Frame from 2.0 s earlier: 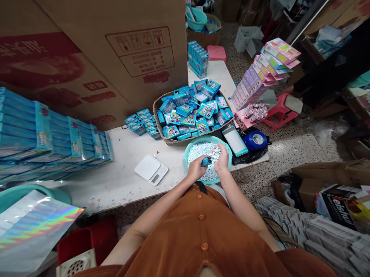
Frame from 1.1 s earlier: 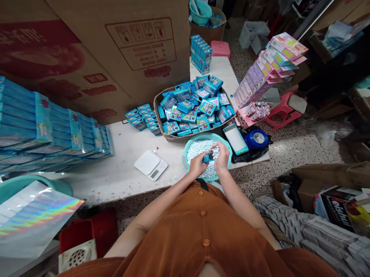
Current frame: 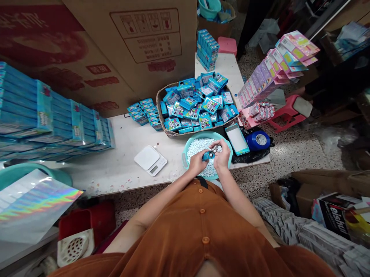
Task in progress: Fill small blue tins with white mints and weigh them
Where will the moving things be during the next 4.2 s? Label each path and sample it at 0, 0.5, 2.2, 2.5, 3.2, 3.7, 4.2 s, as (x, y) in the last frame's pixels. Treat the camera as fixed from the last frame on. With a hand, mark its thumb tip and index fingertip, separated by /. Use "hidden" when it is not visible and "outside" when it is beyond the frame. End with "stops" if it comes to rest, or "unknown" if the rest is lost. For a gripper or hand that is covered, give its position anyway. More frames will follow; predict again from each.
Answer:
small blue mint tin: (208, 155) (208, 156) (196, 155) (197, 154) (200, 157) (201, 157) (203, 158)
left hand: (207, 160)/(210, 151) (208, 160)/(211, 151) (194, 161)/(194, 152) (195, 160)/(195, 151) (198, 161)/(201, 151) (198, 161)/(203, 151) (199, 163)/(205, 151)
right hand: (222, 140)/(215, 145) (221, 141)/(213, 147) (201, 157)/(203, 157) unknown

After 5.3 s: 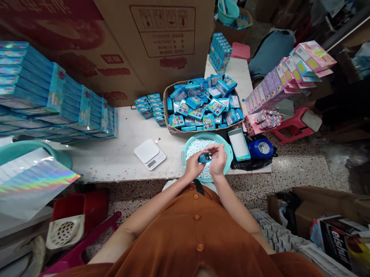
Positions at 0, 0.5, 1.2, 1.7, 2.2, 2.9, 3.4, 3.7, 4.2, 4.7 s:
small blue mint tin: (205, 158) (207, 153) (196, 156) (198, 157) (200, 160) (201, 160) (203, 158) (204, 158) (197, 156) (191, 154)
left hand: (205, 160)/(208, 151) (208, 157)/(206, 151) (200, 159)/(197, 152) (196, 162)/(197, 153) (198, 164)/(202, 155) (201, 164)/(203, 154) (203, 162)/(205, 153) (205, 161)/(207, 153) (198, 158)/(196, 151) (190, 157)/(188, 149)
right hand: (225, 144)/(210, 148) (237, 141)/(224, 145) (202, 160)/(204, 157) (217, 144)/(216, 150) (215, 140)/(209, 148) (214, 142)/(207, 149) (218, 142)/(207, 149) (220, 141)/(208, 148) (220, 146)/(216, 150) (211, 153)/(210, 155)

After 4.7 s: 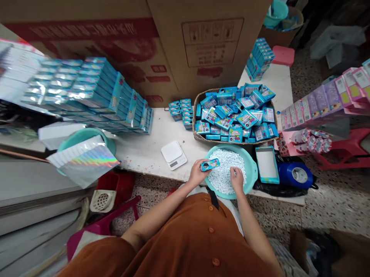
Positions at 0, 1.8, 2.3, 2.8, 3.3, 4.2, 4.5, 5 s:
small blue mint tin: (210, 165) (175, 120) (177, 118) (177, 118) (177, 118) hidden hidden hidden
small blue mint tin: (202, 128) (202, 128) (204, 129) (206, 134) (214, 162) (222, 175) stops
handful of white mints: hidden hidden hidden hidden (231, 171) (240, 174) stops
left hand: (209, 169)/(209, 161) (179, 116)/(177, 117) (205, 133)/(204, 124) (207, 137)/(207, 130) (215, 168)/(214, 159) (221, 179)/(227, 172) (223, 181)/(226, 172) (225, 180)/(227, 171)
right hand: (232, 169)/(230, 170) (229, 173)/(230, 176) (222, 166)/(228, 164) unknown

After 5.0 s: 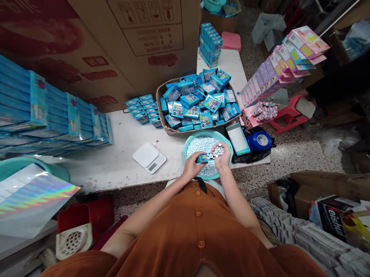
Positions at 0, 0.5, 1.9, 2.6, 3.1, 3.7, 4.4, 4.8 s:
small blue mint tin: (203, 158) (205, 157) (208, 154) (194, 153) (187, 160) (198, 160) (199, 157) (203, 161)
left hand: (206, 162)/(206, 154) (208, 161)/(208, 153) (211, 159)/(207, 150) (197, 157)/(192, 151) (191, 162)/(186, 157) (199, 163)/(197, 156) (202, 162)/(200, 154) (204, 163)/(204, 154)
right hand: (221, 142)/(219, 146) (224, 143)/(220, 146) (223, 145)/(209, 144) (214, 147)/(212, 145) (200, 156)/(202, 156) (216, 139)/(214, 144) (215, 140)/(211, 148) (223, 140)/(216, 147)

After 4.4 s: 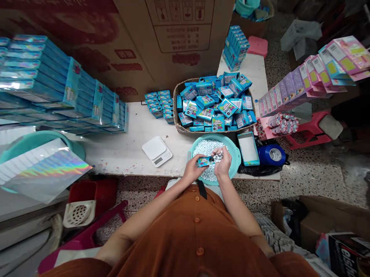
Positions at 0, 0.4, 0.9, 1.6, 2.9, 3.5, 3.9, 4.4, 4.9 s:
small blue mint tin: (205, 162) (209, 166) (209, 163) (211, 164) (155, 113) (155, 113) hidden hidden hidden
small blue mint tin: (197, 129) (197, 129) (197, 129) (197, 129) (197, 129) (197, 129) (194, 117) (191, 146) (191, 156)
left hand: (207, 167)/(207, 158) (209, 168)/(211, 159) (212, 169)/(211, 161) (212, 169)/(213, 160) (160, 116)/(153, 108) (219, 127)/(226, 128) (214, 124)/(218, 126) (201, 147)/(198, 140) (197, 159)/(195, 152)
right hand: (225, 147)/(219, 155) (234, 149)/(225, 155) (234, 148)/(226, 154) (236, 149)/(230, 155) (209, 163)/(208, 165) (217, 152)/(221, 149) (212, 153)/(213, 150) (207, 156)/(206, 160) (213, 150)/(209, 155)

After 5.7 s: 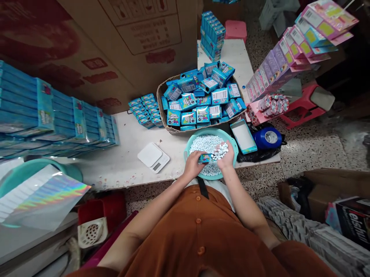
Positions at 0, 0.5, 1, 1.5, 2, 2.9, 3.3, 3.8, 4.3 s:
small blue mint tin: (206, 158) (209, 156) (212, 154) (215, 154) (213, 153) (213, 151) (213, 150) (211, 153) (189, 163)
left hand: (206, 162)/(208, 154) (209, 160)/(210, 151) (211, 159)/(212, 149) (213, 159)/(214, 149) (212, 159)/(213, 150) (211, 156)/(211, 147) (211, 155)/(210, 147) (212, 156)/(208, 148) (193, 163)/(187, 157)
right hand: (227, 139)/(224, 146) (232, 136)/(225, 143) (235, 135)/(228, 140) (235, 136)/(229, 145) (235, 136)/(226, 143) (231, 131)/(223, 139) (226, 130)/(221, 136) (227, 134)/(219, 138) (198, 142)/(197, 139)

